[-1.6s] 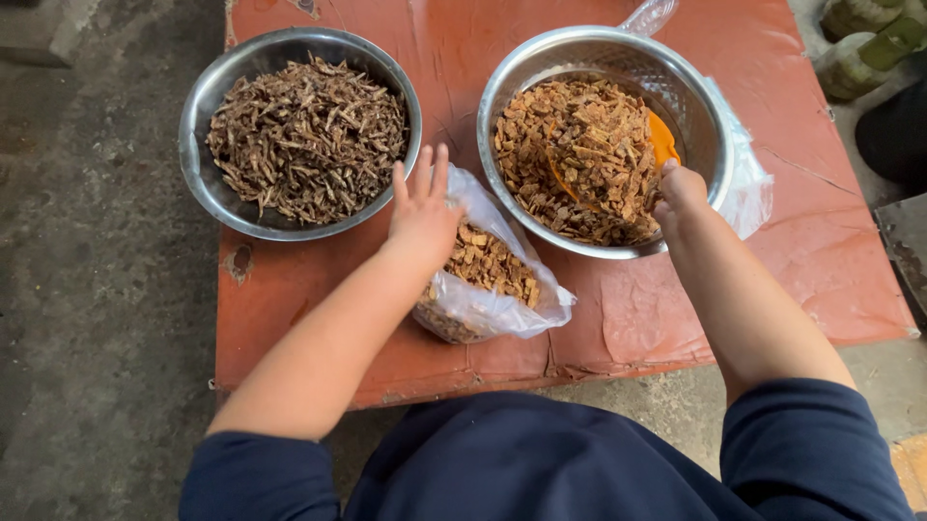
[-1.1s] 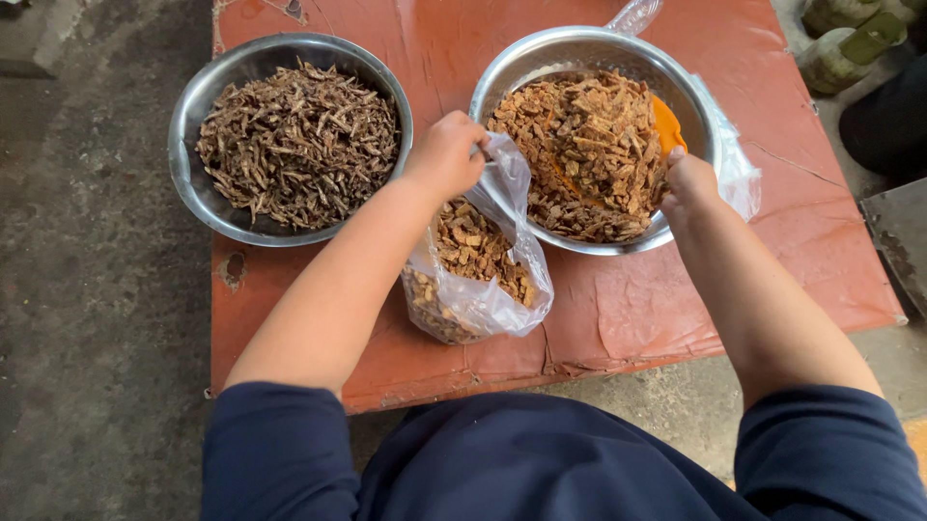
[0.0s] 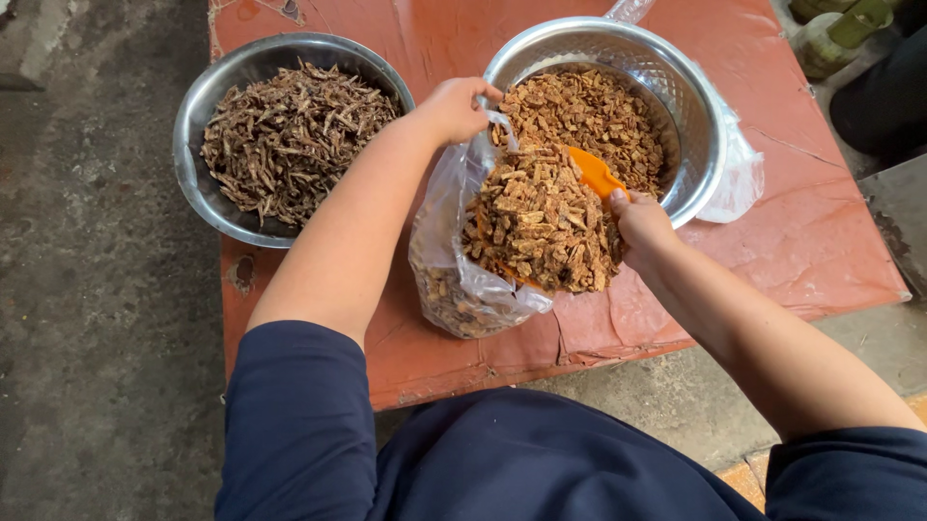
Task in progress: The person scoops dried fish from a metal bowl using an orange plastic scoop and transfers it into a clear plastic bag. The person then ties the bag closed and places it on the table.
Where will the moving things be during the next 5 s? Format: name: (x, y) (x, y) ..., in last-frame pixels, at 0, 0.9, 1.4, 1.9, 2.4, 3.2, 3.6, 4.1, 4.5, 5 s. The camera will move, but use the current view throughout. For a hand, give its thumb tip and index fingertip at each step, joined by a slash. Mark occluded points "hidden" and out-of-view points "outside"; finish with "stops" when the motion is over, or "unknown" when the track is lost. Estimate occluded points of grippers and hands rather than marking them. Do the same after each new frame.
orange plastic scoop plate: (550, 214) (538, 223) (536, 217) (531, 213) (521, 203) (526, 195) (522, 183) (633, 144) (629, 155) (629, 155)
clear plastic bag of dried chips: (471, 246) (472, 287) (452, 232) (462, 239) (475, 250) (490, 245) (493, 250) (501, 241) (496, 241) (497, 247)
left hand: (485, 120)/(498, 98) (523, 154)/(512, 143) (504, 316)/(515, 312) (529, 283)/(536, 283) (529, 258)/(543, 250) (518, 245)/(515, 242) (493, 231)/(490, 227) (475, 228)/(473, 227) (463, 227)/(460, 227) (540, 378)/(549, 371)
right hand: (617, 187)/(602, 195) (590, 190)/(579, 193) (587, 185)/(575, 188) (572, 184)/(563, 187) (541, 205)/(541, 200) (549, 221)/(536, 166) (566, 230)/(535, 177) (671, 161)/(705, 140) (636, 350)/(647, 341) (612, 341)/(610, 330)

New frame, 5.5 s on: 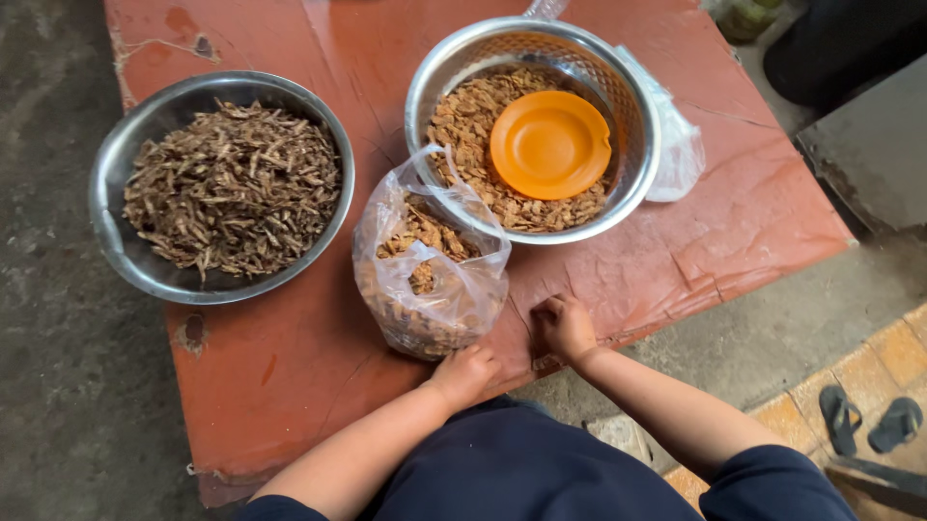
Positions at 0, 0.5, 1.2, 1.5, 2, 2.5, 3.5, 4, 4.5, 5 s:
orange plastic scoop plate: (550, 145) (550, 145) (550, 145) (550, 145) (550, 145) (550, 145) (541, 149) (542, 55) (529, 154) (534, 90)
clear plastic bag of dried chips: (430, 263) (430, 269) (417, 265) (403, 264) (383, 254) (398, 251) (426, 250) stops
left hand: (491, 378)/(490, 374) (432, 268)/(430, 255) (418, 322)/(426, 311) (381, 303)/(402, 291) (367, 326)/(374, 322) (479, 328)/(489, 307) (571, 353)/(580, 312) (525, 255)/(522, 260) (521, 252)/(531, 257) (523, 248)/(531, 253)
right hand: (540, 316)/(537, 313) (513, 254)/(513, 253) (429, 180)/(445, 142) (418, 132)/(418, 140) (392, 151)/(395, 155) (375, 142)/(387, 131) (571, 148)/(584, 126) (560, 57)/(540, 28) (561, 183)/(512, 176) (562, 117)/(533, 91)

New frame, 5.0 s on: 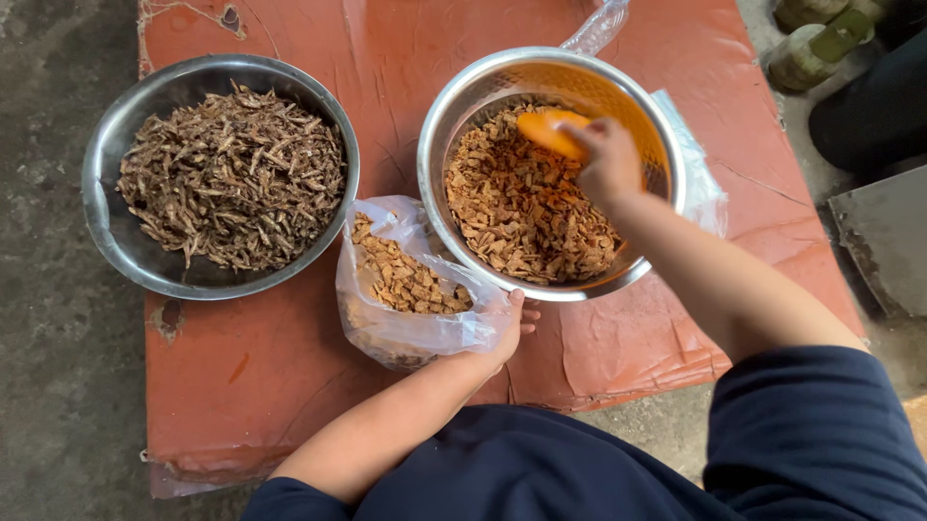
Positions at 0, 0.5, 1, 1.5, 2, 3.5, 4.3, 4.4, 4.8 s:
orange plastic scoop plate: (562, 135) (616, 144) (590, 153) (538, 177) (530, 191) (561, 193) (573, 177) (578, 182) (574, 198)
clear plastic bag of dried chips: (416, 287) (416, 287) (416, 287) (416, 287) (416, 287) (376, 358) (401, 288) (406, 291) (409, 303)
left hand: (519, 291)/(526, 297) (523, 301)/(480, 278) (527, 308)/(467, 274) (531, 309)/(464, 270) (529, 308)/(464, 268) (430, 437)/(438, 403) (503, 273)/(476, 219) (505, 278)/(476, 224) (438, 245)/(453, 234)
right hand: (586, 165)/(561, 132) (664, 131)/(665, 104) (630, 147)/(634, 114) (566, 172)/(568, 155) (558, 190)/(558, 177) (603, 199)/(600, 194) (612, 197)/(610, 193) (617, 195)/(614, 190) (617, 206)/(616, 194)

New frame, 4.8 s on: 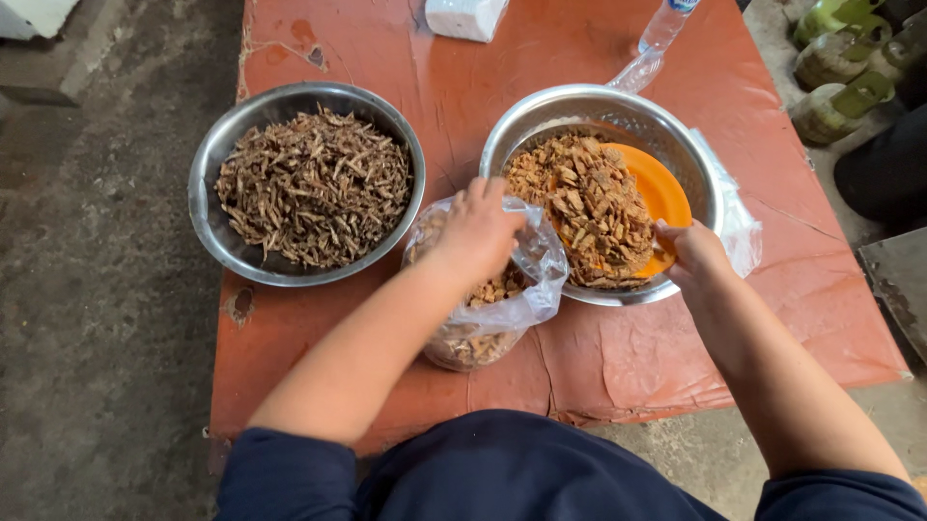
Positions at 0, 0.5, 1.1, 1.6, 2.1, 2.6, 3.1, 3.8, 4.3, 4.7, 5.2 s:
orange plastic scoop plate: (626, 210) (570, 226) (540, 244) (509, 228) (493, 220) (566, 169) (592, 208) (596, 228) stops
clear plastic bag of dried chips: (482, 287) (464, 285) (460, 285) (455, 286) (461, 280) (455, 261) (465, 270) (485, 280) (483, 282) (475, 288) (475, 288)
left hand: (505, 242)/(519, 233) (469, 200)/(490, 169) (463, 194)/(481, 152) (455, 193)/(469, 136) (447, 186)/(462, 134) (519, 337)/(514, 283) (493, 274)/(493, 270) (475, 236)/(476, 228) (454, 228)/(456, 220) (486, 378)/(495, 368) (491, 450)/(501, 407)
right hand: (664, 223)/(662, 214) (611, 236)/(611, 223) (580, 242)/(581, 222) (545, 227)/(551, 214) (542, 232)/(529, 197) (604, 200)/(619, 164) (629, 218)/(657, 201) (496, 393)/(520, 337) (553, 327)/(559, 313) (545, 368)/(535, 342) (554, 385)/(565, 346)

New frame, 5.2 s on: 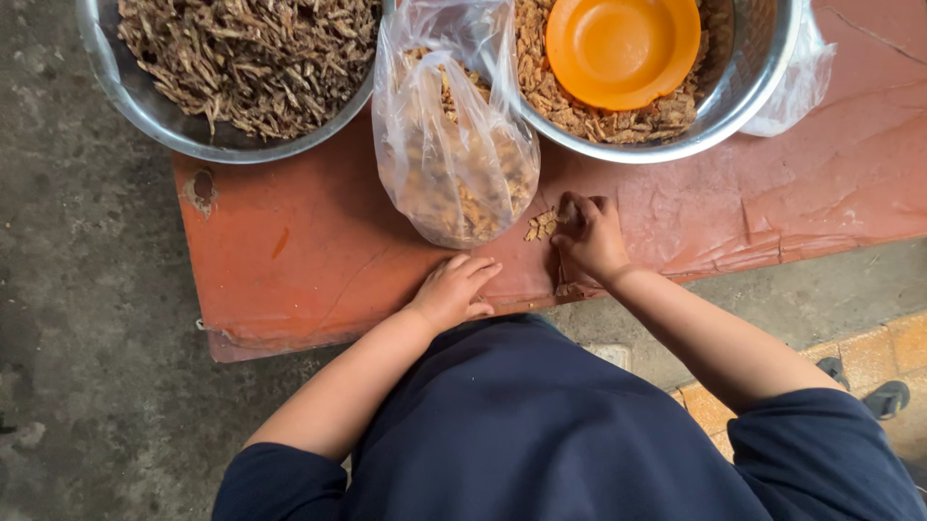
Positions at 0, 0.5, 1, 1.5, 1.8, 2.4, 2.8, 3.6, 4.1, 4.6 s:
clear plastic bag of dried chips: (453, 137) (453, 137) (453, 137) (453, 137) (453, 137) (453, 137) (453, 137) (465, 117) stops
left hand: (489, 311)/(498, 268) (482, 291)/(499, 280) (437, 63)/(466, 31) (539, 217)/(551, 213) (545, 221)/(541, 204) (539, 227)/(539, 220) (534, 242)/(541, 235) (419, 11)/(418, 3) (438, 52)/(443, 35) (451, 59)/(470, 45)
right hand: (556, 241)/(570, 197) (535, 243)/(522, 211) (528, 225)/(521, 216) (550, 197)/(549, 191) (565, 197)/(567, 190) (470, 48)/(460, 25) (558, 215)/(561, 195) (540, 203)/(533, 197) (535, 209)/(530, 200) (532, 209)/(528, 202)

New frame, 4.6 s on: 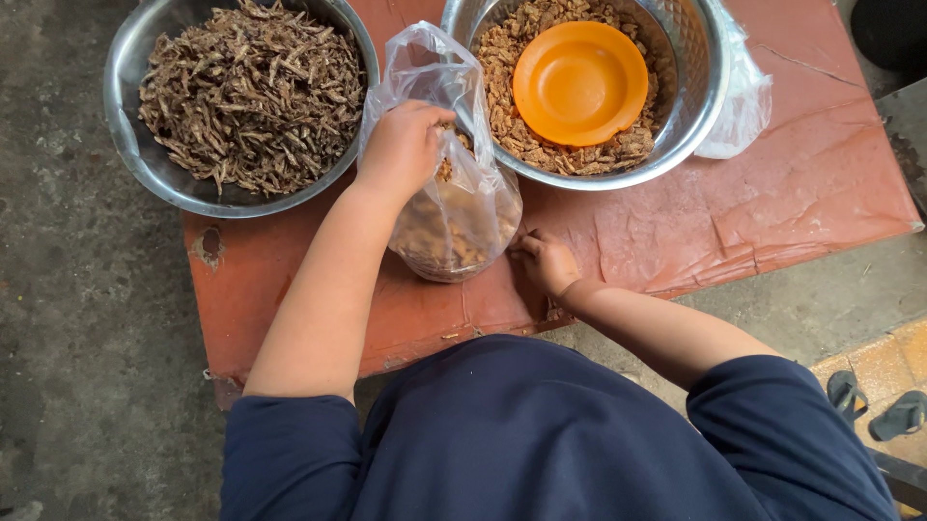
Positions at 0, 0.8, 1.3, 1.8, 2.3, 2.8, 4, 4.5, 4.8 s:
orange plastic scoop plate: (579, 82) (579, 82) (579, 82) (582, 74) outside (583, 67) outside (640, 14) (610, 33)
clear plastic bag of dried chips: (446, 177) (430, 169) (433, 162) (424, 150) stops
left hand: (436, 129)/(451, 117) (429, 230)/(442, 212) (446, 242)/(442, 209) (571, 267)/(587, 230) (537, 183)/(542, 168) (537, 176)/(542, 165) (546, 183)/(543, 165) stops
right hand: (519, 253)/(514, 246) (515, 177)/(521, 178) (504, 111)/(498, 93) (612, 68)/(628, 48) outside (596, 113)/(554, 91) outside outside (641, 13)/outside

